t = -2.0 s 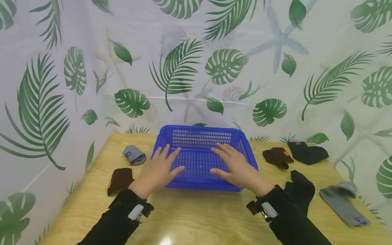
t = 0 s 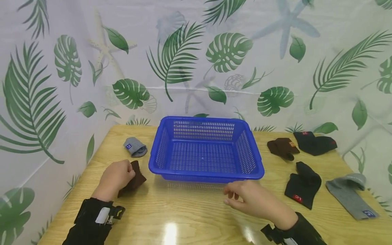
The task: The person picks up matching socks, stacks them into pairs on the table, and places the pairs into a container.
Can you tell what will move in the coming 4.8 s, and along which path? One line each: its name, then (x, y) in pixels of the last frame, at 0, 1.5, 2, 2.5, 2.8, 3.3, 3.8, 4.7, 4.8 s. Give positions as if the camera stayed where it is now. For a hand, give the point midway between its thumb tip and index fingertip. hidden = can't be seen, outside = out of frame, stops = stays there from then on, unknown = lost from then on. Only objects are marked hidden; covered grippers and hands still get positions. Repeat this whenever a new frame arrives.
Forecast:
brown sock with orange logo: (135, 178) (197, 209) (192, 204) (214, 211) (219, 203) (204, 199) (206, 205) (224, 204) (224, 204)
left hand: (143, 170) (198, 195) (192, 183) (225, 192) (217, 190) (199, 211) (191, 213) (208, 217) (208, 217)
right hand: (228, 193) (216, 199) (214, 193) (209, 183) (225, 178) (229, 203) (229, 196) (223, 220) (224, 220)

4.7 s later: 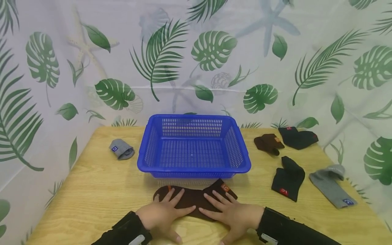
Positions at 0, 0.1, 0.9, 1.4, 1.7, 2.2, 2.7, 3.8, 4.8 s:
brown sock with orange logo: (269, 144) (269, 144) (262, 142) (258, 150) (260, 154) (248, 158) (207, 200) (209, 200) (199, 199)
left hand: (197, 216) (197, 215) (201, 201) (198, 202) (201, 203) (195, 199) (191, 199) (209, 203) (184, 194)
right hand: (212, 217) (214, 217) (266, 143) (263, 151) (264, 148) (260, 154) (218, 195) (220, 178) (238, 191)

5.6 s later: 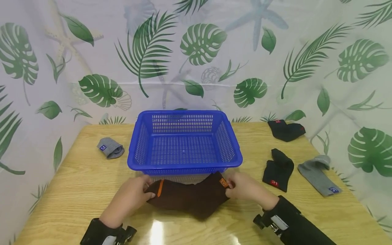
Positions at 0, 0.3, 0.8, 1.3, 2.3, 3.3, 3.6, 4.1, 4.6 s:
left hand: (163, 186) (167, 185) (168, 186) (197, 210) (188, 194) (167, 183) (166, 185) (164, 183) (162, 184)
right hand: (234, 184) (234, 180) (229, 180) (205, 208) (212, 191) (226, 181) (226, 183) (223, 180) (226, 182)

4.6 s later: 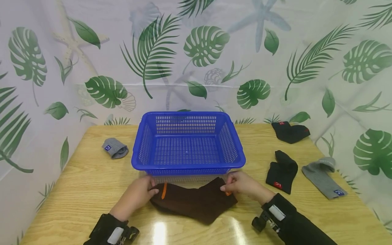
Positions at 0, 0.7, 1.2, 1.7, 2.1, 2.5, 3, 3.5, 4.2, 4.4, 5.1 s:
brown sock with orange logo: (194, 202) (194, 195) (192, 153) (188, 131) (187, 135) (187, 142) (188, 148) (189, 152) stops
left hand: (165, 184) (161, 180) (161, 141) (164, 121) (166, 122) (167, 128) (166, 131) (176, 139) (175, 135) (175, 130) (138, 132)
right hand: (229, 183) (235, 175) (229, 140) (217, 122) (214, 125) (216, 131) (217, 136) (216, 139) (217, 136) (213, 130) (212, 159)

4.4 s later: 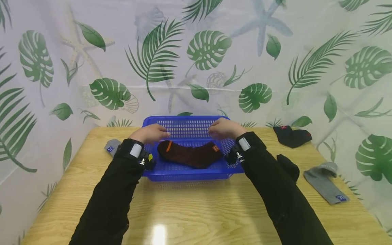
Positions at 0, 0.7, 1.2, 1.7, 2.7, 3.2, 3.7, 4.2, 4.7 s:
gray sock with blue logo: (113, 147) (113, 147) (123, 149) (119, 157) (162, 204) (182, 206) (186, 205) (187, 194) (193, 204)
left hand: (177, 132) (141, 134) (134, 144) (128, 154) (169, 202) (198, 185) (195, 189) (177, 190) (180, 198)
right hand: (215, 133) (214, 162) (215, 177) (217, 184) (210, 197) (206, 193) (208, 189) (224, 189) (220, 191)

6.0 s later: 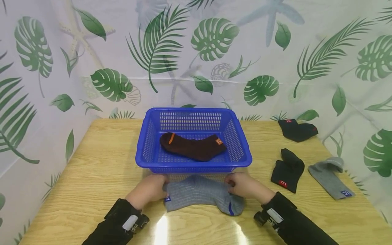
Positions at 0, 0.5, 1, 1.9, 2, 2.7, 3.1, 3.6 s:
gray sock with blue logo: (201, 191) (192, 188) (189, 190) (194, 201) (194, 201) (195, 198) (195, 196) (195, 194)
left hand: (176, 185) (210, 205) (218, 213) (201, 215) (201, 215) (188, 203) (186, 208) (190, 202)
right hand: (230, 183) (212, 179) (204, 181) (208, 184) (208, 186) (223, 199) (222, 204) (224, 199)

